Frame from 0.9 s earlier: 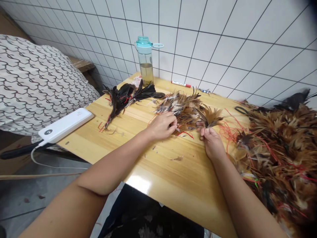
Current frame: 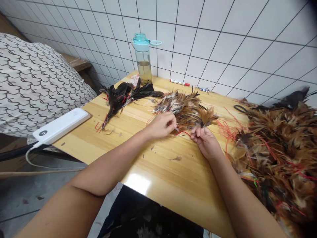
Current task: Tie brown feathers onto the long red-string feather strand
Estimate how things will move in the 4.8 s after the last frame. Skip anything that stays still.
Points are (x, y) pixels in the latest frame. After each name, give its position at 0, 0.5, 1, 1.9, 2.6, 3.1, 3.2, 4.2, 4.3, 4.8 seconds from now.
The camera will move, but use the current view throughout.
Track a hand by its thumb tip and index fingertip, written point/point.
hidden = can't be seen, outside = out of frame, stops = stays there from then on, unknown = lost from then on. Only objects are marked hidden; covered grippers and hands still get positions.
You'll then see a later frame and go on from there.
small bunch of brown feathers: (205, 119) (227, 118) (224, 118) (219, 117) (214, 119) (213, 118) (212, 118) (205, 117) (207, 118) (207, 118)
left hand: (175, 124)/(173, 127) (165, 112)/(167, 113) (171, 125)/(175, 125) (196, 127)/(193, 124) (197, 126)/(195, 127) (195, 131)/(196, 130) (195, 132)/(195, 131) (199, 127)/(195, 127) (197, 125)/(194, 125) (199, 126)/(199, 129)
right hand: (200, 128)/(200, 136) (217, 123)/(216, 130) unknown

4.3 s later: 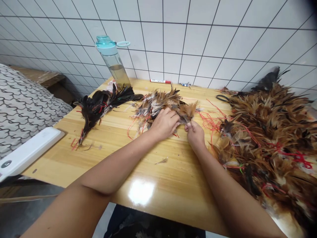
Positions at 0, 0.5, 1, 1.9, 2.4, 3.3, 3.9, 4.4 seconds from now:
left hand: (179, 122)/(177, 123) (180, 123)/(182, 126) (180, 124)/(180, 126) (174, 122)/(175, 125) (181, 125)/(177, 126) (180, 128)/(178, 126) (180, 127)/(178, 128) (177, 130)/(178, 133)
right hand: (187, 123)/(186, 130) (187, 123)/(185, 129) (182, 127)/(182, 132) (188, 123)/(185, 127) (182, 125)/(181, 131) unknown

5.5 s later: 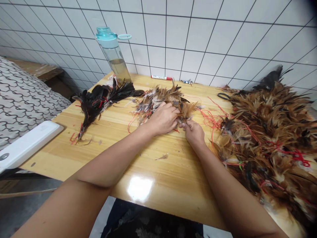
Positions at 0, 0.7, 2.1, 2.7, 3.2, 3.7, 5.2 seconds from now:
small bunch of brown feathers: (187, 112) (196, 109) (187, 111) (198, 107) (197, 108) (196, 109) (189, 111)
left hand: (176, 119)/(177, 117) (184, 119)/(185, 121) (190, 123)/(183, 124) (175, 123)/(174, 121) (176, 120)/(176, 122) (176, 126)/(178, 124) (183, 122)/(183, 124)
right hand: (183, 123)/(180, 128) (191, 119)/(189, 125) (182, 121)/(182, 128) (192, 115)/(193, 120) unknown

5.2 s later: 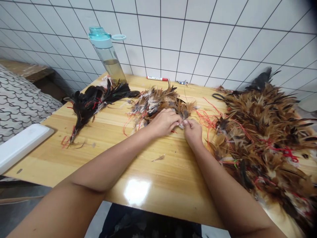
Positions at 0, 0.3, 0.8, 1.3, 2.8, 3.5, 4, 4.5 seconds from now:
left hand: (179, 123)/(179, 125) (178, 120)/(178, 123) (177, 119)/(177, 122) (170, 110)/(171, 109) (184, 124)/(184, 119) (182, 124)/(181, 121) (174, 121)/(174, 122) (180, 125)/(179, 127)
right hand: (184, 121)/(182, 127) (181, 122)/(180, 128) (178, 124)/(179, 129) (185, 117)/(186, 124) (181, 125)/(177, 126) (181, 124)/(179, 129) (188, 117)/(186, 123) (187, 119)/(185, 125)

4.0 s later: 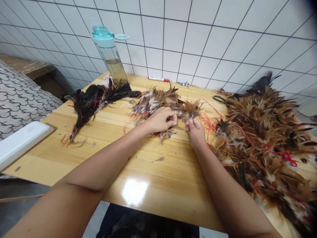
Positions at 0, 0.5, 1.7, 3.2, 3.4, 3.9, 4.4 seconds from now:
small bunch of brown feathers: (191, 111) (189, 111) (185, 113) (188, 112) (187, 112) (189, 112) (194, 110)
left hand: (174, 122)/(174, 123) (180, 126)/(179, 128) (176, 121)/(175, 124) (171, 119)/(172, 121) (171, 116)/(171, 116) (172, 110)/(173, 108) (176, 116)/(174, 112)
right hand: (189, 118)/(187, 125) (187, 120)/(185, 126) (184, 123)/(182, 127) (185, 121)/(184, 127) (185, 121)/(184, 127) (187, 120)/(185, 127) (190, 116)/(187, 124)

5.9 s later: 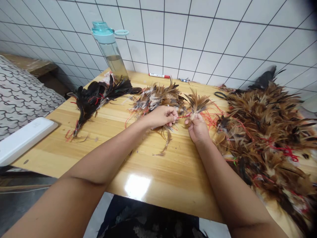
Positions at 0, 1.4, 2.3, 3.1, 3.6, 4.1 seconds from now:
small bunch of brown feathers: (197, 105) (189, 107) (189, 109) (185, 108) (190, 108) (190, 107)
left hand: (177, 120)/(177, 121) (184, 122)/(182, 121) (176, 117)/(179, 118) (178, 119)/(177, 120) (174, 110)/(177, 108) (178, 120)/(181, 119)
right hand: (190, 112)/(192, 114) (187, 116)/(186, 121) (187, 116)/(187, 123) (180, 120)/(183, 125) (184, 115)/(185, 121) (186, 114)/(186, 121)

